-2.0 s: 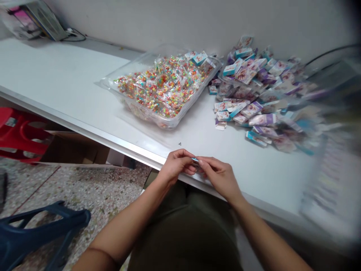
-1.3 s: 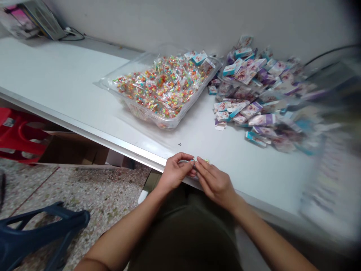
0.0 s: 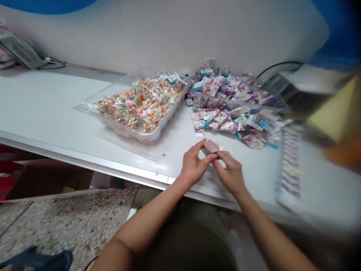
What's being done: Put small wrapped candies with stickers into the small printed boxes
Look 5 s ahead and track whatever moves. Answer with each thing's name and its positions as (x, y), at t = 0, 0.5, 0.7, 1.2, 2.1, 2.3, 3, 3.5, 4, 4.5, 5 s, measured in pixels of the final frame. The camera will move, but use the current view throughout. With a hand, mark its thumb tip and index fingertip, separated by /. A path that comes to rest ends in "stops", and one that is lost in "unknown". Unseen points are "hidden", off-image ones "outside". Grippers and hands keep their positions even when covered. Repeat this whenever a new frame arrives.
small purple and white printed box: (211, 147) (173, 158) (172, 159) (171, 162) stops
colorful nail sticker sheet: (291, 166) (291, 166) (289, 170) (228, 178) (194, 193) (192, 189) (192, 193) (192, 188) (190, 187) (190, 185) (185, 181)
left hand: (214, 156)/(205, 140) (178, 158)/(171, 149) (177, 157)/(169, 148) (232, 184)/(230, 194) (204, 181)/(202, 186) (198, 178)/(195, 184) (197, 188)/(195, 194) (194, 183)/(193, 191) (192, 187)/(191, 185) (192, 179)/(195, 188) (191, 181)/(189, 185)
right hand: (213, 159)/(209, 153) (290, 156)/(293, 156) (300, 152)/(302, 156) (237, 176)/(234, 178) (205, 170)/(206, 174) (201, 177)/(203, 182) (197, 180)/(201, 187) (199, 177)/(202, 182) (196, 180)/(195, 180) (193, 184)/(194, 180) (192, 181)/(189, 184)

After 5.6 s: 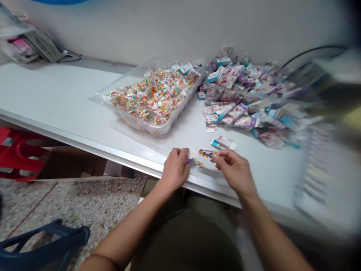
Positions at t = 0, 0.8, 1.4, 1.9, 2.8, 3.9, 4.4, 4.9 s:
small purple and white printed box: (187, 159) (184, 162) (193, 163) (194, 166) (186, 172) (189, 168) stops
left hand: (186, 164)/(189, 154) (186, 169)/(188, 160) (193, 171)/(196, 160) (193, 173)/(195, 159) (187, 170)/(185, 170) (188, 167)/(190, 164) (188, 164)/(190, 164) (192, 167)/(189, 166)
right hand: (212, 156)/(212, 158) (201, 164)/(200, 160) (197, 164)/(195, 161) (201, 164)/(200, 165) (189, 171)/(189, 176) (195, 169)/(189, 165) (196, 169)/(188, 166) (195, 178)/(188, 165)

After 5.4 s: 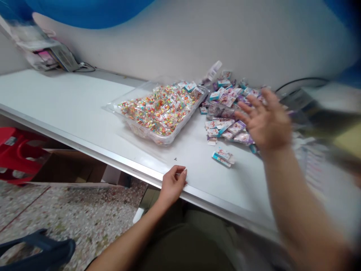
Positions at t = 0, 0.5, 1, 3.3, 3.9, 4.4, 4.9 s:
handful of wrapped candies: hidden (168, 121) (188, 83) (201, 145) stops
colorful nail sticker sheet: hidden hidden hidden hidden (234, 204) (206, 204) (214, 198)
left hand: (187, 170)/(186, 170) (183, 170)/(185, 169) (183, 170)/(185, 169) (281, 188)/(286, 166) (249, 198)/(242, 203) (225, 188)/(220, 187) (222, 180)/(219, 185)
right hand: (253, 108)/(241, 102) (167, 132)/(161, 112) (181, 96)/(185, 91) unknown

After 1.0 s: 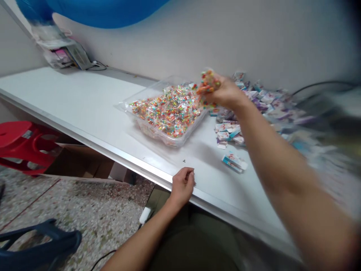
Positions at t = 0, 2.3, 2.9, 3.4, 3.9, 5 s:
handful of wrapped candies: (206, 85) (212, 149) stops
colorful nail sticker sheet: hidden hidden (255, 216) (221, 211) (228, 206) (228, 184)
left hand: (193, 172)/(195, 172) (310, 203)/(317, 180) (273, 211)/(262, 214) (243, 197)/(235, 195) (238, 188)/(233, 192) (240, 187)/(227, 185)

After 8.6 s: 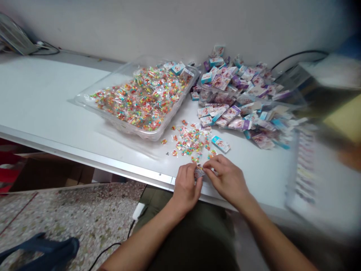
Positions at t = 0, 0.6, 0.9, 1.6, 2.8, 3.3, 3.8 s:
small white printed box with teal edge: (199, 172) (194, 175) (194, 177) (193, 175) (195, 174) (193, 173) (189, 172)
left hand: (199, 177)/(198, 165) (196, 175)/(194, 174) (194, 175)/(188, 172) (192, 173)/(190, 171) (192, 172)/(190, 169) (192, 172)/(190, 169) (193, 176)/(190, 167)
right hand: (207, 169)/(204, 169) (197, 174)/(197, 180) (196, 181)/(192, 178) (196, 173)/(190, 171) (198, 175)/(193, 169) (200, 176)/(192, 170) (197, 180)/(188, 170)

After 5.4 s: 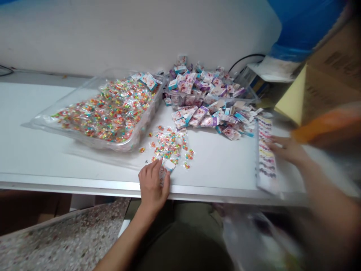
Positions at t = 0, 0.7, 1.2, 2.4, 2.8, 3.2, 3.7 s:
small teal and white printed box: (165, 168) (164, 173) (164, 173) (164, 173) (164, 173) (164, 173) (170, 174)
colorful nail sticker sheet: (266, 151) (182, 205) (171, 193) (166, 196) (165, 187) (171, 191) (174, 168)
left hand: (167, 174)/(164, 163) (194, 186)/(191, 195) (181, 193)/(181, 182) (174, 184)/(177, 184) (173, 189)/(172, 174) (172, 186)/(173, 184) (169, 182)/(171, 168)
right hand: (266, 142)/(270, 141) (204, 179)/(201, 181) (185, 185)/(182, 182) (183, 196)/(179, 198) (178, 186)/(178, 178) (185, 186)/(184, 187) (188, 166)/(187, 167)

